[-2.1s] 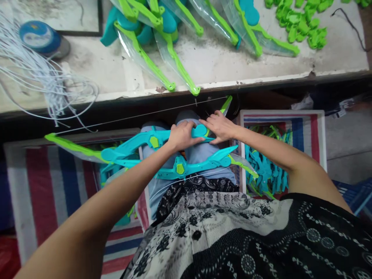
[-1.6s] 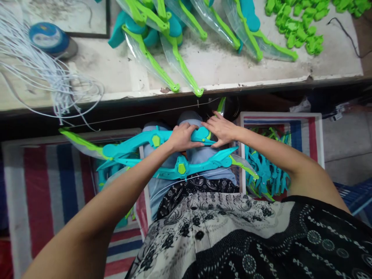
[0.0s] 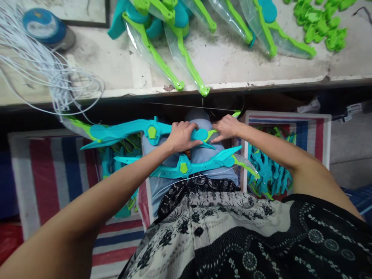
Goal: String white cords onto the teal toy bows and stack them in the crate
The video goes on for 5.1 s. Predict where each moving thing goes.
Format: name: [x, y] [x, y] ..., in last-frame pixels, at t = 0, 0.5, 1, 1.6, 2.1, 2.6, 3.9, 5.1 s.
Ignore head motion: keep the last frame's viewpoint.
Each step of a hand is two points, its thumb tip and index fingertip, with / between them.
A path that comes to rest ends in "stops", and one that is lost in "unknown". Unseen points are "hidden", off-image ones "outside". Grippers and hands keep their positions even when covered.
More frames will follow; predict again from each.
teal and green toy bow: [152, 131] [152, 127] [149, 127] [179, 136] [180, 134] [174, 130] [176, 154] [150, 142]
left hand: [201, 142]/[196, 130] [200, 149]/[206, 140] [204, 114]/[207, 102] [219, 124]/[215, 124] [217, 118]/[212, 125] [235, 106]/[225, 102] [112, 175]/[101, 160] unknown
right hand: [211, 143]/[216, 130] [211, 146]/[215, 136] [224, 111]/[223, 126] [224, 126]/[232, 135] unknown

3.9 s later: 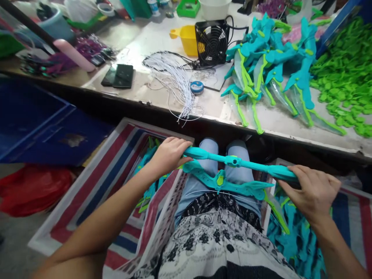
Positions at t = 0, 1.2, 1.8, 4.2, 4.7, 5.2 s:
teal and green toy bow: [232, 161] [245, 142] [225, 39] [39, 224] [104, 221] hidden
left hand: [192, 158]/[191, 147] [159, 147]/[170, 128] [141, 125]/[165, 129] [69, 202]/[62, 208] unknown
right hand: [280, 174]/[289, 167] [305, 156]/[317, 142] [256, 110]/[268, 101] [182, 156]/[180, 145] [215, 161]/[218, 154] [230, 187]/[232, 171]

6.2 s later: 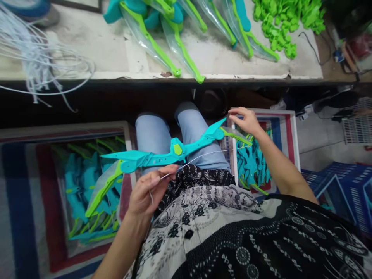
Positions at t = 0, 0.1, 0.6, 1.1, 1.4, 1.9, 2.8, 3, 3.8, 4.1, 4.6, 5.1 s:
teal and green toy bow: [177, 150] [177, 150] [177, 153] [185, 143] [173, 150] [177, 149] [179, 152] [183, 155] [172, 169] [151, 179] [149, 181] [146, 188]
white cord: [195, 159] [203, 169] [185, 174] [150, 195] [140, 200] [141, 196] [140, 194] [132, 201] [116, 204] [22, 172] [85, 211] [84, 206]
left hand: [162, 173]/[156, 188] [160, 167]/[158, 186] [165, 177]/[168, 178] [116, 197]/[130, 198] [36, 209]/[56, 201] [36, 193]/[49, 187] [35, 187]/[49, 183] [40, 189]/[26, 187] [63, 182]/[65, 181] [43, 187]/[51, 178] [23, 189]/[45, 176] outside/[6, 190]
right hand: [230, 116]/[227, 113] [234, 116]/[232, 113] [160, 154]/[155, 149] [116, 173]/[101, 175] [121, 163]/[100, 159] [120, 162]/[102, 154] [119, 163]/[100, 158] [124, 163]/[101, 159] [24, 188]/[52, 184] outside [18, 184]/[19, 185] [5, 188]/[13, 187]

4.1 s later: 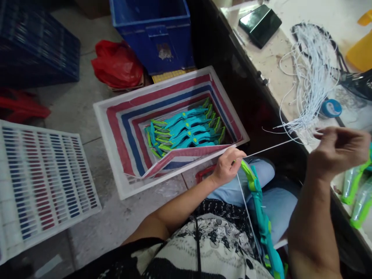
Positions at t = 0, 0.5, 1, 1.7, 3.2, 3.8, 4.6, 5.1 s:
teal and green toy bow: [262, 220] [257, 217] [261, 225] [270, 233] [257, 226] [258, 222] [263, 196] [249, 170]
white cord: [256, 153] [238, 189] [247, 192] [255, 164] [237, 202] [234, 201] [229, 188] [214, 152]
left hand: [241, 156]/[246, 157] [239, 149]/[244, 152] [241, 147]/[243, 148] [254, 148]/[255, 149] [239, 159]/[240, 163] [232, 163]/[231, 168] [204, 148]/[206, 152] [226, 167]/[230, 160]
right hand: [312, 131]/[308, 134] [251, 156]/[251, 156] [245, 149]/[243, 149] [255, 154]/[251, 147] [244, 163]/[240, 162] [238, 164]/[236, 169] [247, 185]/[253, 174] [238, 156]/[240, 144]

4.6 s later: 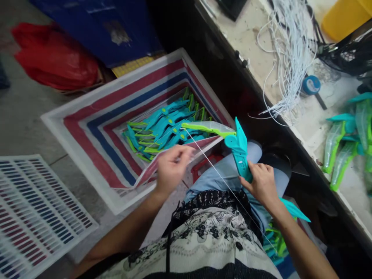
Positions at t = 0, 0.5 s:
teal and green toy bow: [257, 184] [244, 165]
white cord: [224, 181] [202, 151]
left hand: [191, 149]/[194, 152] [217, 166]/[221, 157]
right hand: [241, 174]/[245, 162] [228, 150]/[228, 137]

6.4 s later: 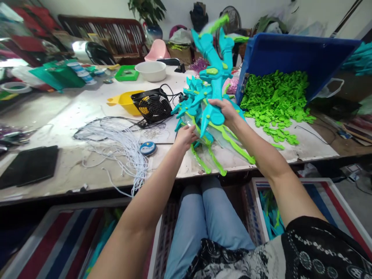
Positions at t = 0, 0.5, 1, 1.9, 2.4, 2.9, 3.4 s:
teal and green toy bow: [216, 74] [189, 98] [151, 131] [201, 236] [194, 232] [199, 211] [187, 228]
teal and green toy bow: [224, 68] [196, 104] [158, 152] [203, 246] [199, 250] [205, 235] [202, 251]
left hand: [196, 124]/[194, 123] [185, 242]/[186, 241] [190, 266]/[193, 262] [196, 274]/[192, 236] [185, 260]/[191, 226] [190, 234]/[195, 206] [187, 240]/[194, 215]

